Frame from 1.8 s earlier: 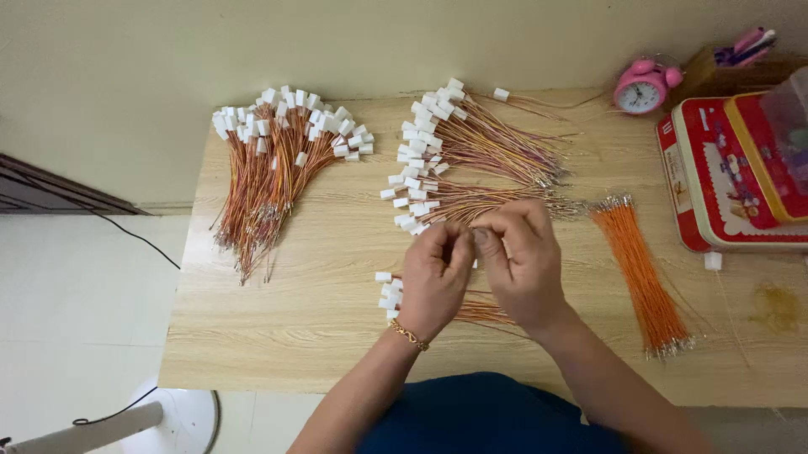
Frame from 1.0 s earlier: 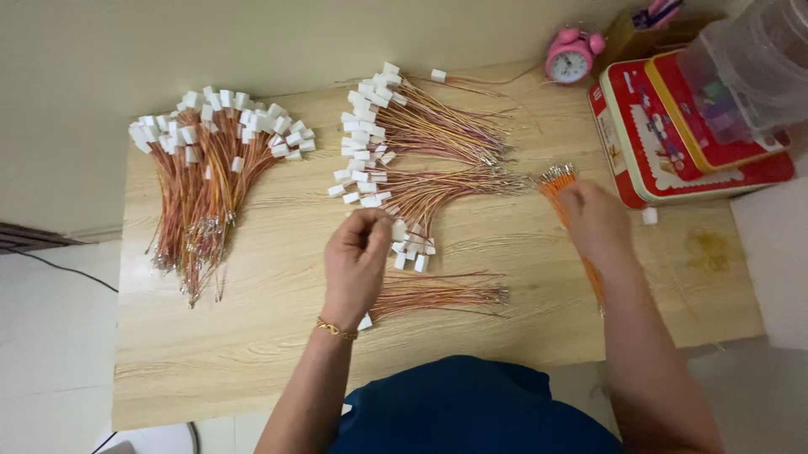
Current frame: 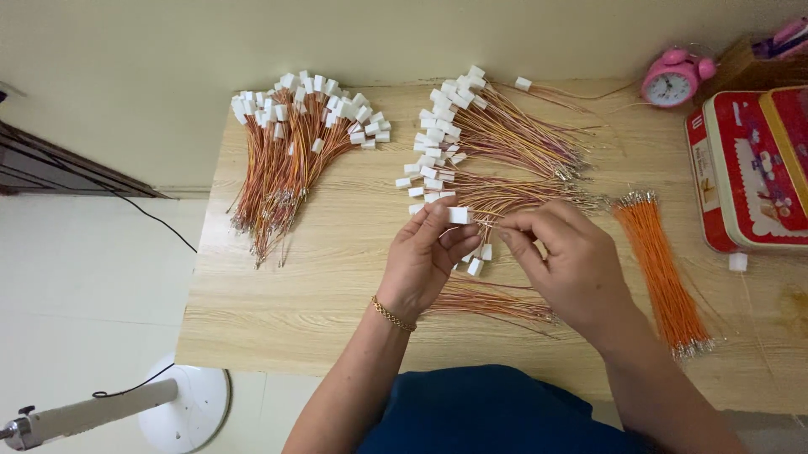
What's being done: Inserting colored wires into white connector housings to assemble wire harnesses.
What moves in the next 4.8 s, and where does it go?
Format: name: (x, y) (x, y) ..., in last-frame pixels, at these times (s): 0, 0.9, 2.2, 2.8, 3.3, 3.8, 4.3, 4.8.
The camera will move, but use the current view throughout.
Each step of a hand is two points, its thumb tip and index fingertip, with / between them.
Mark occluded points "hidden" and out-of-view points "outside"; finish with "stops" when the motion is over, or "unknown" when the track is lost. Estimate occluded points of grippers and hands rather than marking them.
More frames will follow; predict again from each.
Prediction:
white connector with wires: (461, 216) (466, 218) (476, 228) (478, 234) (428, 268) hidden hidden hidden
single orange wire: hidden hidden hidden hidden hidden hidden (617, 233) (591, 236)
left hand: (439, 209)/(453, 201) (443, 212)/(459, 204) (458, 221)/(464, 213) (458, 229)/(462, 222) (419, 273)/(420, 267) (442, 262)/(437, 252) (421, 215)/(424, 199) (419, 212)/(415, 208)
right hand: (508, 229)/(502, 227) (503, 229)/(505, 234) (503, 233)/(505, 243) (498, 240)/(505, 245) (531, 290)/(528, 291) (572, 249)/(577, 259) (618, 239)/(621, 240) (595, 245)/(599, 243)

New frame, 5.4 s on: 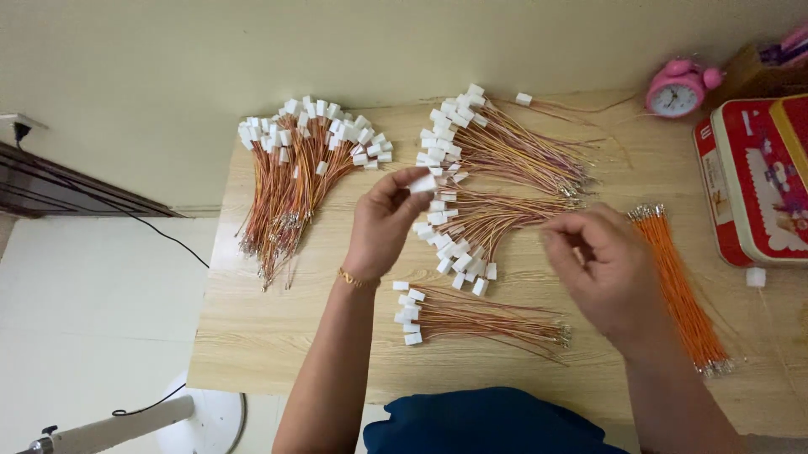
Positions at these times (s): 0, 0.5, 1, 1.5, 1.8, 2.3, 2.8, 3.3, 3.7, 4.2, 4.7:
white connector with wires: (423, 184) (446, 234) (451, 237) (456, 244) (457, 248) (456, 259) (404, 282) (401, 291) (401, 291) (401, 291) hidden
white connector with wires: hidden hidden hidden hidden hidden hidden hidden (423, 204) (433, 203) (410, 188) (419, 247)
single orange wire: (543, 227) (484, 240) (478, 244) (478, 251) (473, 259) hidden hidden hidden hidden hidden hidden
left hand: (428, 198)/(427, 172) (436, 240)/(443, 209) (435, 244)/(442, 214) (441, 248)/(449, 219) (445, 250)/(452, 225) (446, 260)/(452, 240) (405, 302)/(411, 292) (417, 212)/(424, 196) (429, 213)/(432, 199) (408, 197)/(405, 174) (415, 255)/(418, 236)
right hand: (548, 239)/(546, 235) (492, 242)/(492, 241) (488, 242)/(490, 249) (487, 242)/(486, 253) (478, 255)/(481, 264) (474, 258)/(480, 265) (513, 324)/(505, 319) (630, 252)/(637, 253) (641, 239)/(647, 241) (646, 232)/(650, 241) (636, 229)/(639, 235)

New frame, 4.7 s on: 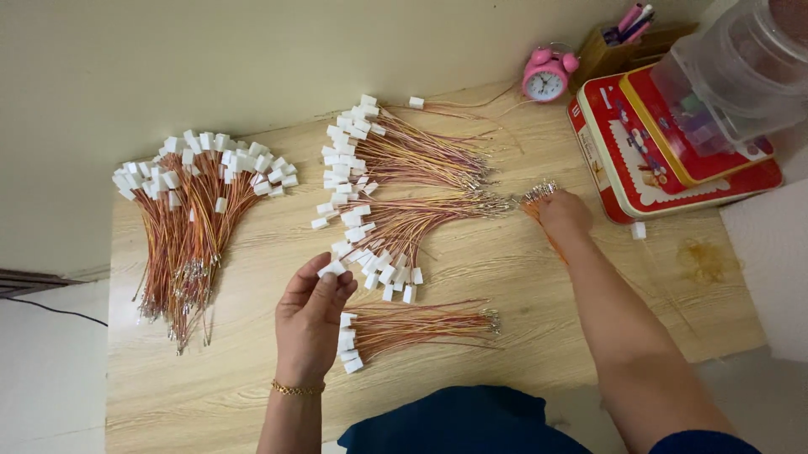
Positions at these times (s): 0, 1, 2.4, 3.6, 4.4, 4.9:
white connector with wires: (332, 270) (353, 262) (362, 267) (366, 297) hidden hidden
white connector with wires: hidden hidden hidden hidden (334, 222) (325, 189)
single orange wire: (545, 198) hidden (391, 272) (397, 291) hidden hidden
left hand: (328, 279)/(328, 258) (344, 269)/(339, 240) (348, 274)/(354, 250) (361, 302)/(361, 282) (334, 232)/(327, 211) (335, 197)/(324, 176)
right hand: (544, 201)/(548, 206) (629, 163)/(610, 148) (404, 262)/(405, 272) (411, 290)/(402, 267) (510, 256)/(512, 252) (558, 224)/(563, 228)

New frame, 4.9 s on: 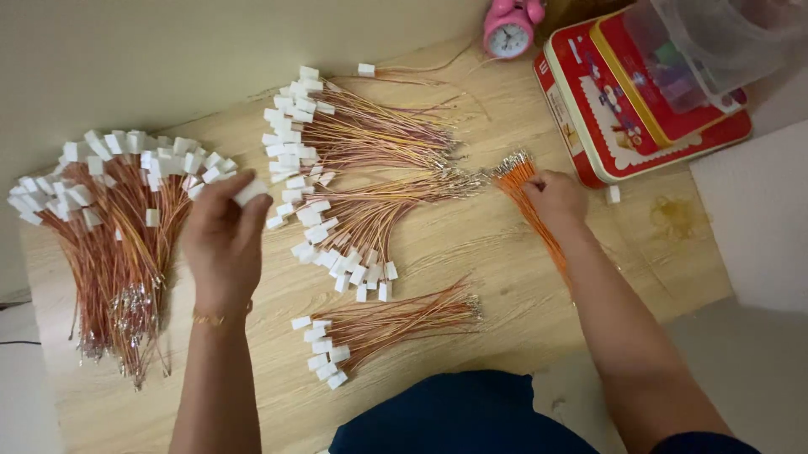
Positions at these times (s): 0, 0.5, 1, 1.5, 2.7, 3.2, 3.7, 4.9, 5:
white connector with wires: (250, 193) (268, 269) (303, 282) (308, 289) (316, 294) (327, 288) (328, 300) hidden hidden
single orange wire: (532, 183) (545, 161) (442, 231) (335, 309) (344, 311) (346, 305) hidden hidden hidden
left hand: (264, 201)/(246, 178) (254, 279)/(256, 257) (291, 299)/(293, 268) (303, 308)/(293, 275) (295, 307)/(306, 274) (306, 303)/(315, 272) (315, 301)/(322, 276) (279, 242)/(269, 224) (279, 239)/(275, 229)
right hand: (527, 185)/(532, 189) (546, 168)/(548, 172) (456, 234)/(457, 234) (342, 309)/(344, 311) (360, 297)/(360, 309) (357, 295)/(361, 308) (348, 310)/(357, 308) (511, 201)/(515, 198) (536, 187)/(540, 186)

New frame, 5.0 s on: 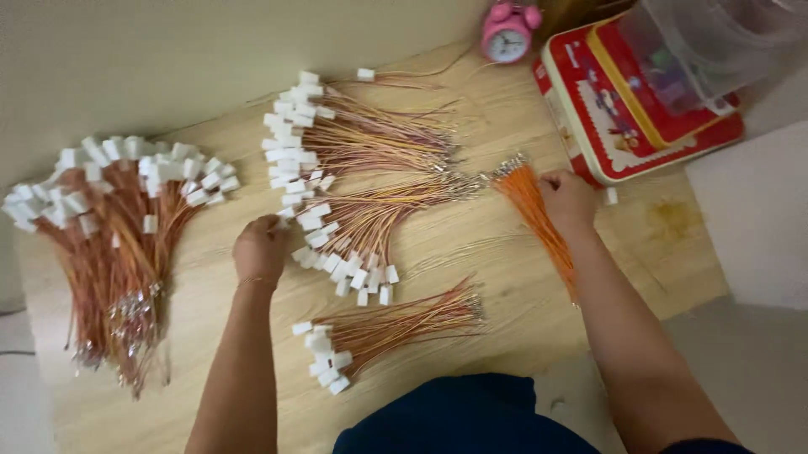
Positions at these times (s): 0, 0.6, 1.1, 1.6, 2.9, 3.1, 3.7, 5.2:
white connector with wires: (283, 221) (224, 230) (316, 248) (306, 274) (322, 259) (325, 262) (336, 260) (332, 291)
single orange wire: (543, 180) (549, 160) (433, 202) (345, 279) (352, 273) (356, 273) (349, 286) hidden
left hand: (281, 233)/(277, 223) (227, 234)/(200, 208) (295, 259)/(306, 235) (291, 283)/(286, 250) (299, 269)/(314, 243) (300, 272)/(316, 246) (310, 270)/(324, 262) (330, 294)/(327, 284)
right hand: (539, 183)/(543, 182) (550, 166)/(555, 167) (443, 208)/(439, 201) (356, 287)/(355, 279) (368, 260)/(365, 275) (376, 259)/(375, 274) (363, 268)/(365, 284) (395, 303)/(383, 279)

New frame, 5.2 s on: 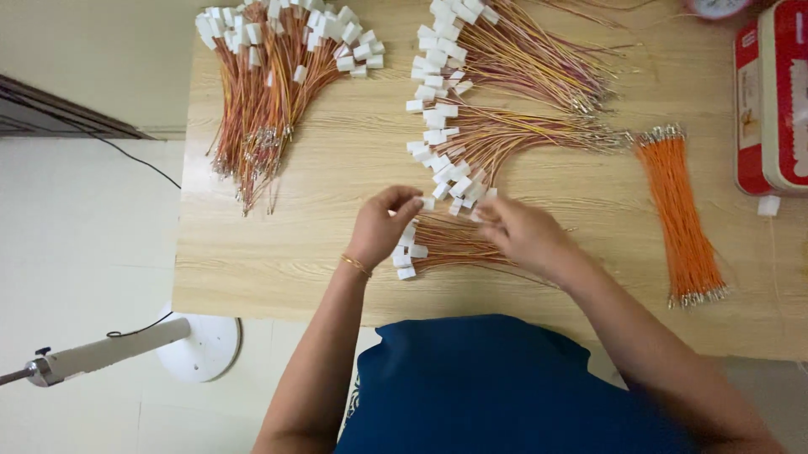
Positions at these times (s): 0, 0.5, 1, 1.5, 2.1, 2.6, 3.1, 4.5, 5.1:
small bundle of wire harnesses: (467, 247) (435, 237) (358, 209) (327, 169) (327, 153) stops
white connector with wires: hidden hidden hidden hidden hidden (418, 93) (446, 49) (444, 137) (449, 140)
single orange wire: hidden hidden hidden hidden hidden (660, 182) (695, 155) (493, 139) (489, 146)
left hand: (423, 205)/(421, 196) (423, 271)/(415, 271) (373, 197)/(337, 179) (386, 145)/(378, 122) (400, 126)/(391, 117) (441, 118)/(432, 101) (447, 61)/(444, 27) (419, 132)/(436, 117) (422, 135)/(446, 124)
right hand: (486, 235)/(480, 208) (468, 260)/(457, 236) (385, 257)/(378, 222) (554, 217)/(548, 209) (657, 204)/(664, 197) (658, 191)/(663, 185) (684, 162)/(692, 157) (511, 146)/(507, 139) (504, 144)/(506, 152)

